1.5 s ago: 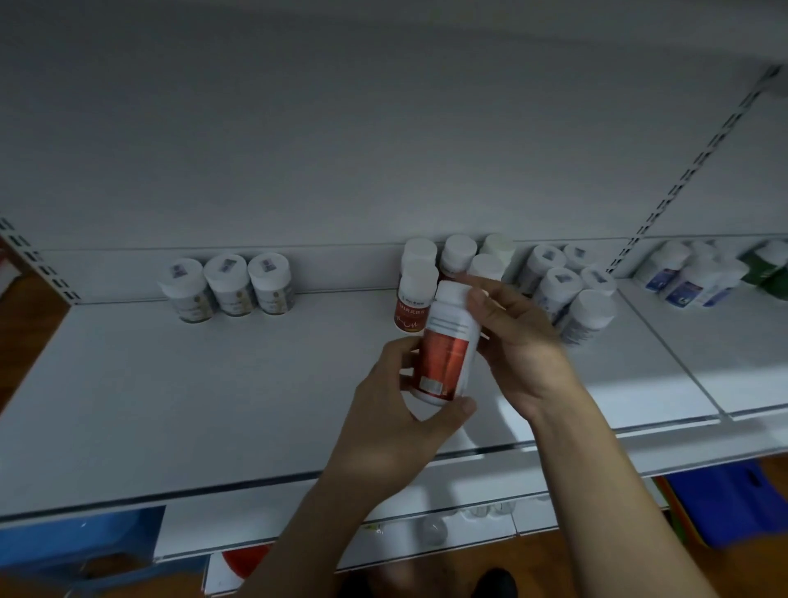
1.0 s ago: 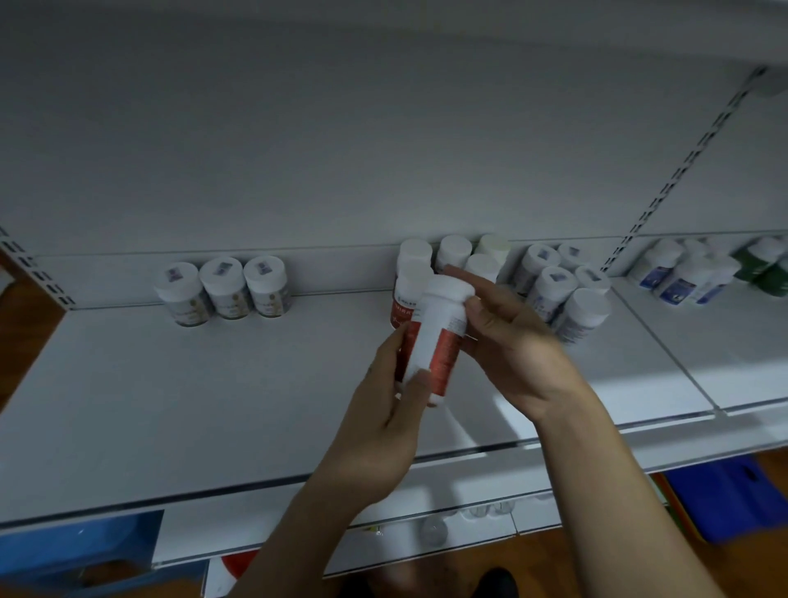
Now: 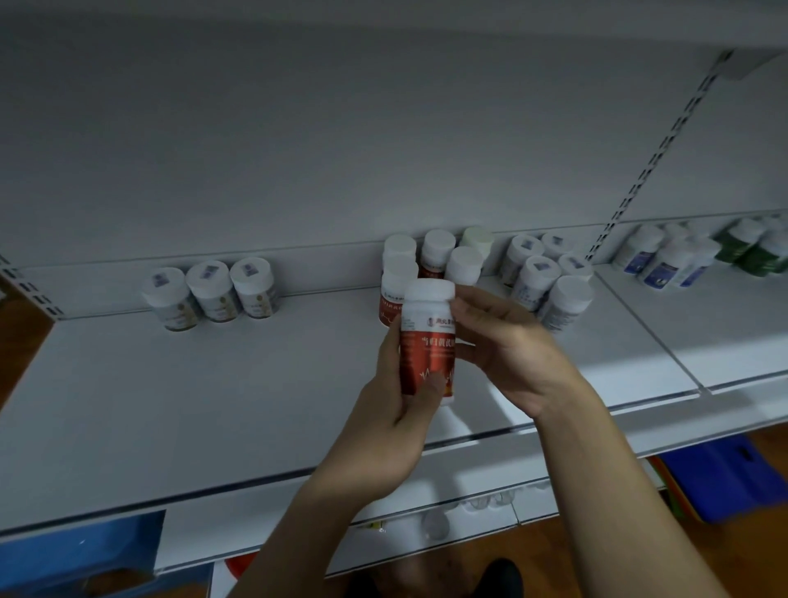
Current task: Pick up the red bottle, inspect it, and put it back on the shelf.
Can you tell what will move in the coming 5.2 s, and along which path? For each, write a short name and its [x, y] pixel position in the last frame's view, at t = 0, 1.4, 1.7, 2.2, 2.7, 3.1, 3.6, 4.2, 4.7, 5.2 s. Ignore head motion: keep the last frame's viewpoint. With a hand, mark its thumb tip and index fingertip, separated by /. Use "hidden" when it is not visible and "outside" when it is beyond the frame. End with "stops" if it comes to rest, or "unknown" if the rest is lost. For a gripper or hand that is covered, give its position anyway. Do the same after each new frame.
red-labelled bottle with white cap: [427, 342] [424, 354] [415, 352] [444, 293] [427, 287] stops
red-labelled bottle with white cap: [463, 269] [463, 269] [463, 269] [463, 269] [463, 269] [457, 273] [465, 295] [456, 340] [651, 362] outside
left hand: [442, 366]/[414, 300] [449, 407]/[424, 344] [429, 396]/[409, 340] [414, 367]/[400, 330] [408, 358]/[393, 323] [420, 343]/[406, 308] [425, 350]/[410, 308] [491, 409]/[461, 302] [594, 465]/[540, 323] [664, 457]/[598, 338]
right hand: [451, 307]/[427, 293] [425, 317]/[414, 296] [416, 332]/[418, 300] [440, 289]/[446, 260] [427, 282]/[432, 252] [462, 279]/[460, 251] [465, 297]/[474, 269] [496, 331]/[478, 290] [568, 326]/[540, 284] [632, 327]/[593, 280]

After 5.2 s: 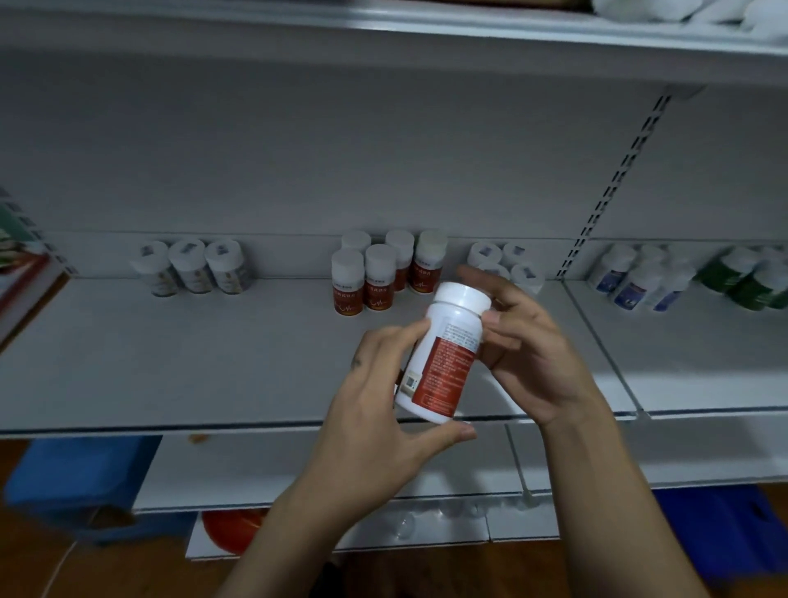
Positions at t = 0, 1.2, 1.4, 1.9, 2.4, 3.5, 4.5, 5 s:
red-labelled bottle with white cap: [443, 353] [532, 330] [536, 334] [566, 361] [603, 380] [558, 380] [557, 353] [551, 357]
left hand: [481, 437]/[441, 323] [517, 371]/[474, 309] [533, 408]/[486, 315] [541, 418]/[504, 335] [579, 426]/[533, 362] [534, 416]/[521, 374] [533, 384]/[512, 354] [558, 413]/[526, 361]
right hand: [474, 317]/[455, 274] [525, 301]/[509, 270] [525, 305]/[514, 277] [566, 311]/[530, 288] [586, 324]/[551, 286] [560, 320]/[519, 300] [566, 319]/[533, 293] [552, 310]/[520, 311]

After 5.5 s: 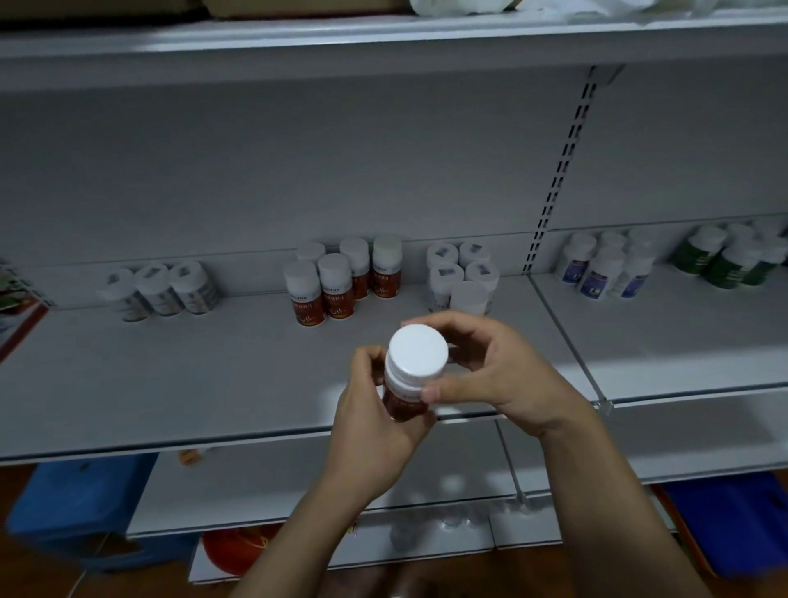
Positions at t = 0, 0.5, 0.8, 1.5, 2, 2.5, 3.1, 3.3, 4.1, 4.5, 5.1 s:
red-labelled bottle with white cap: [412, 372] [408, 368] [382, 355] [368, 285] stops
red-labelled bottle with cream cap: [387, 266] [387, 266] [387, 266] [387, 266] [387, 266] [388, 266] [415, 259] [416, 294] [421, 379] [413, 381] [415, 375]
left hand: [433, 411]/[398, 366] [432, 411]/[391, 366] [396, 393]/[364, 353] [323, 329]/[315, 299] [332, 304]/[320, 289] [347, 294]/[334, 280] [386, 308]/[360, 270] [419, 333]/[382, 274] [465, 449]/[412, 327] [450, 444]/[396, 323] [448, 444]/[398, 333]
right hand: [421, 397]/[407, 329] [420, 328]/[421, 314] [378, 327]/[393, 302] [360, 278]/[368, 254] [402, 245]/[386, 227] [383, 269]/[379, 240] [415, 242]/[401, 207] [429, 268]/[411, 230] [448, 338]/[423, 313] [431, 339]/[415, 315] [435, 332]/[417, 315]

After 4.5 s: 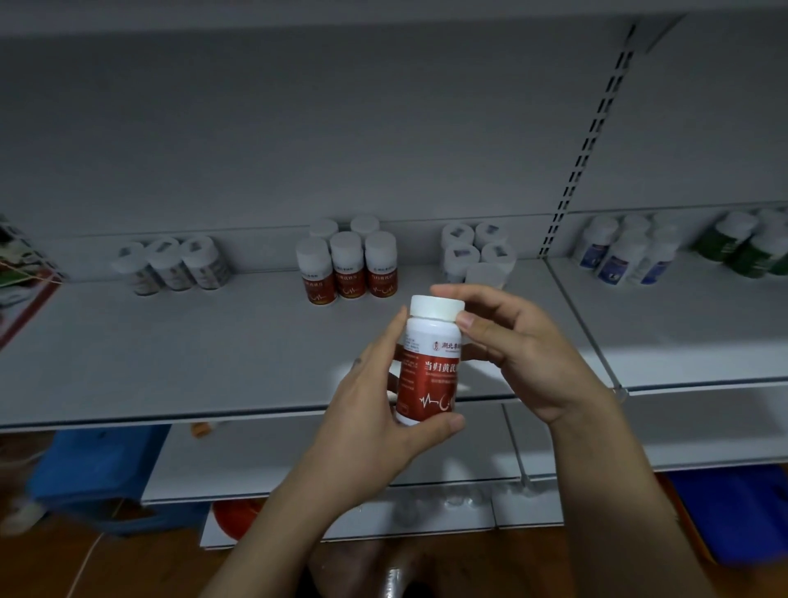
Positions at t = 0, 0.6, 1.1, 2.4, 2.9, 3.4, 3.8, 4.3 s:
red-labelled bottle with cream cap: [430, 361] [431, 355] [432, 363] [439, 366] [450, 358] [473, 353] [483, 342] [477, 347]
left hand: [467, 425]/[414, 302] [465, 425]/[416, 311] [452, 424]/[421, 319] [450, 420]/[428, 346] [482, 420]/[445, 350] [485, 396]/[473, 341] [499, 409]/[463, 339] [497, 401]/[464, 347]
right hand: [450, 318]/[433, 294] [453, 312]/[435, 294] [462, 318]/[439, 296] [471, 299]/[428, 277] [489, 302]/[452, 288] [505, 309]/[484, 283] [516, 298]/[503, 284] [501, 305]/[486, 279]

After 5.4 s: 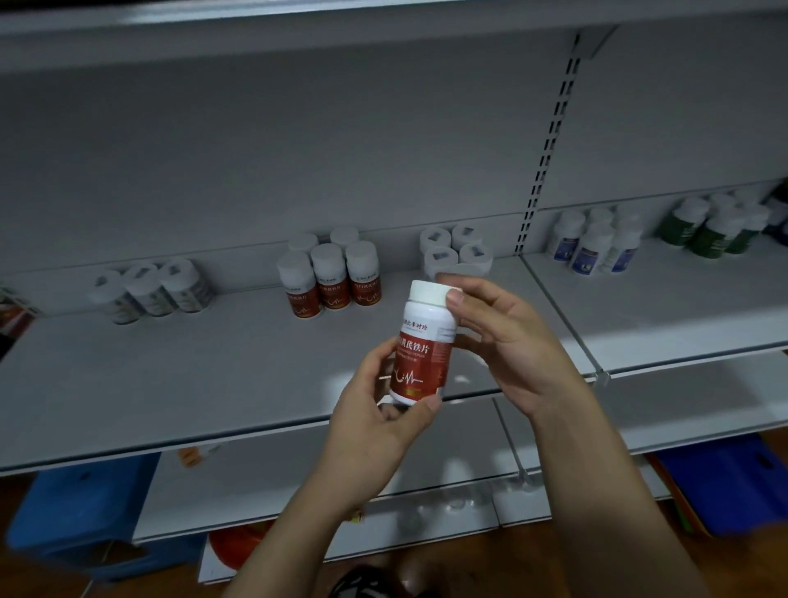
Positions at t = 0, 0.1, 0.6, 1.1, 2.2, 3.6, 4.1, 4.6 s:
red-labelled bottle with cream cap: [425, 344] [399, 344] [349, 294] [380, 228] [364, 238] stops
red-labelled bottle with white cap: [345, 235] [345, 235] [345, 235] [345, 235] [345, 235] [330, 227] [317, 242] [337, 316]
left hand: [436, 403]/[412, 340] [420, 400]/[389, 336] [367, 341]/[347, 286] [323, 299]/[311, 283] [305, 299]/[294, 283] [285, 296]/[272, 278] [299, 280]/[278, 243] [330, 344]/[325, 305]
right hand: [449, 299]/[435, 283] [423, 306]/[416, 291] [355, 280]/[368, 264] [382, 218]/[391, 194] [376, 241]/[379, 241] [325, 210]/[332, 196] [334, 199]/[329, 190] [356, 275]/[341, 261]

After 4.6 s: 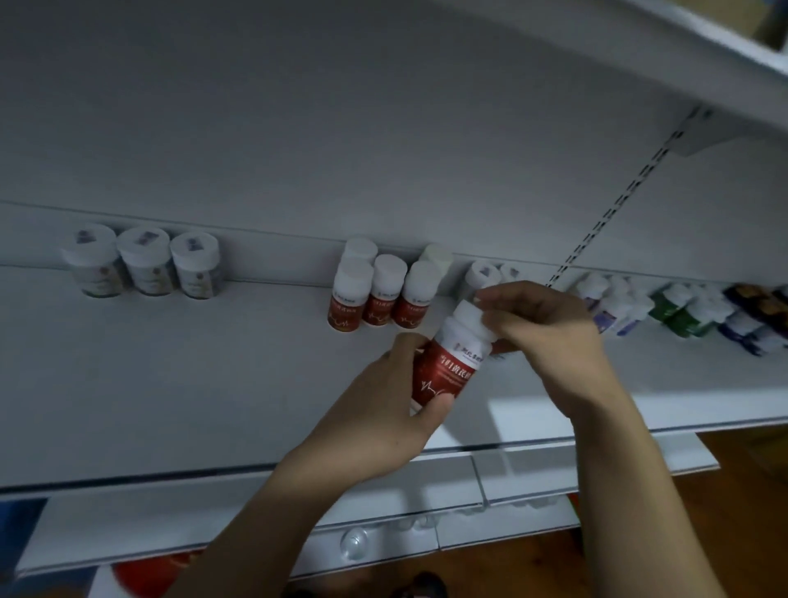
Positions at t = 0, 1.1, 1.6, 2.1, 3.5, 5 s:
red-labelled bottle with white cap: [452, 356] [499, 376] [493, 365] [467, 371] [433, 346] [427, 324]
left hand: [454, 390]/[441, 342] [527, 451]/[500, 354] [512, 421]/[493, 346] [509, 446]/[457, 336] [459, 407]/[422, 333] [439, 361]/[423, 306]
right hand: [484, 316]/[478, 300] [526, 337]/[508, 317] [523, 327]/[500, 313] [488, 328]/[470, 307] [477, 301]/[438, 274] [443, 292]/[443, 261]

